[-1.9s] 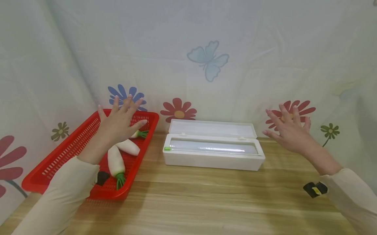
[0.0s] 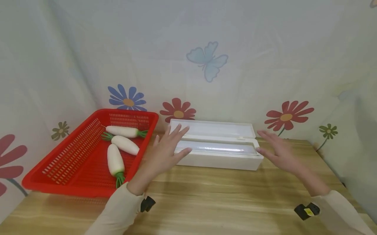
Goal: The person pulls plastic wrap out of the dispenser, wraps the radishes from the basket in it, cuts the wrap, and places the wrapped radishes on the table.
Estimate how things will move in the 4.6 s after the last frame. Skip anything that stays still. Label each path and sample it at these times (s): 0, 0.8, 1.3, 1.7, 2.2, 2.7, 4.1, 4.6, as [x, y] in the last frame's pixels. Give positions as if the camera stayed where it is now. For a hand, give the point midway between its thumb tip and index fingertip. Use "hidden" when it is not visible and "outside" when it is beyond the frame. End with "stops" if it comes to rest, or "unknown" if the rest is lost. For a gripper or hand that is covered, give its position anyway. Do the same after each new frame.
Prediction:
clear plastic wrap sheet: hidden [212, 151] [213, 151] [213, 150] [214, 147] [214, 147] [219, 126] [220, 123]

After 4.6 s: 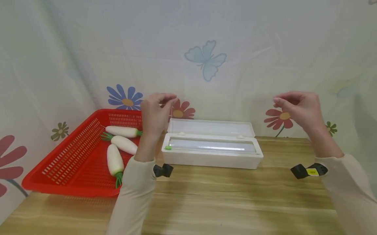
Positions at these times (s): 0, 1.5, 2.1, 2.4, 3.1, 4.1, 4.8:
clear plastic wrap sheet: [219, 121] [217, 183] [214, 189] stops
left hand: [173, 96] [166, 204] [165, 217] [167, 213] [167, 215] [166, 206] [125, 150]
right hand: [269, 100] [271, 211] [258, 221] [253, 211] [251, 222] [247, 210] [248, 210]

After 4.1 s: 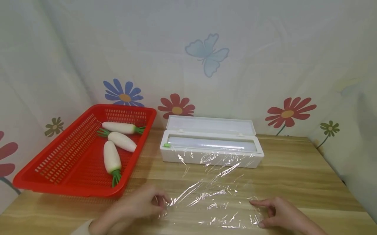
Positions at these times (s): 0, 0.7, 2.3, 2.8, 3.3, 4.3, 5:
white radish with green top: [112, 159] [112, 159] hidden [111, 146] [119, 123] [209, 166] [212, 189]
left hand: [165, 206] [122, 148] unknown

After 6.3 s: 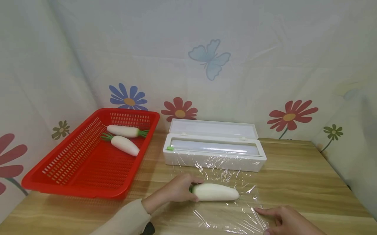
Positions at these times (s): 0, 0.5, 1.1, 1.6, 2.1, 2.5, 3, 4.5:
clear plastic wrap sheet: [214, 195] [214, 195] [214, 195] [214, 195] [214, 195] [214, 195] [214, 193] [216, 183]
left hand: [198, 189] [190, 186] [171, 199] [166, 206] [166, 206] [167, 204] [167, 205] [164, 196]
right hand: [252, 217] [253, 217] [254, 215] [254, 217] [254, 218] [254, 215] [255, 212] [261, 204]

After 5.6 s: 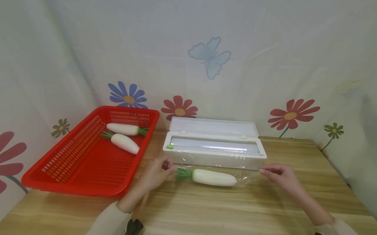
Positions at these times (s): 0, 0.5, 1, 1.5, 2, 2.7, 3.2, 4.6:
white radish with green top: [212, 178] [212, 178] [213, 178] [213, 180] [213, 179] [203, 178] stops
left hand: [171, 168] [171, 160] [173, 159] [173, 159] [172, 157] [171, 152] [177, 150] [167, 144]
right hand: [254, 168] [249, 166] [249, 165] [249, 164] [248, 162] [230, 154] [194, 149] [166, 146]

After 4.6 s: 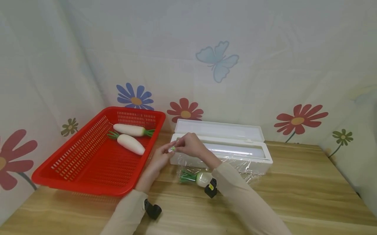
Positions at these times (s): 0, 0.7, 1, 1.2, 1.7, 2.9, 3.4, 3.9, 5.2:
white radish with green top: [204, 179] [204, 179] [204, 179] [204, 179] [204, 179] [204, 179] [204, 179] [204, 179] [216, 193]
clear plastic wrap sheet: [217, 172] [217, 172] [217, 172] [217, 172] [217, 172] [217, 172] [217, 172] [220, 175] [218, 189]
green slide cutter tab: [174, 149] [182, 150] [185, 150] [185, 150] [196, 150] [267, 159] stops
left hand: [173, 145] [174, 144] [174, 143] [174, 144] [172, 143] [174, 144] [174, 158] [182, 162] [174, 175]
right hand: [172, 148] [179, 149] [182, 149] [183, 150] [196, 151] [263, 159] [264, 167] [255, 166] [257, 183]

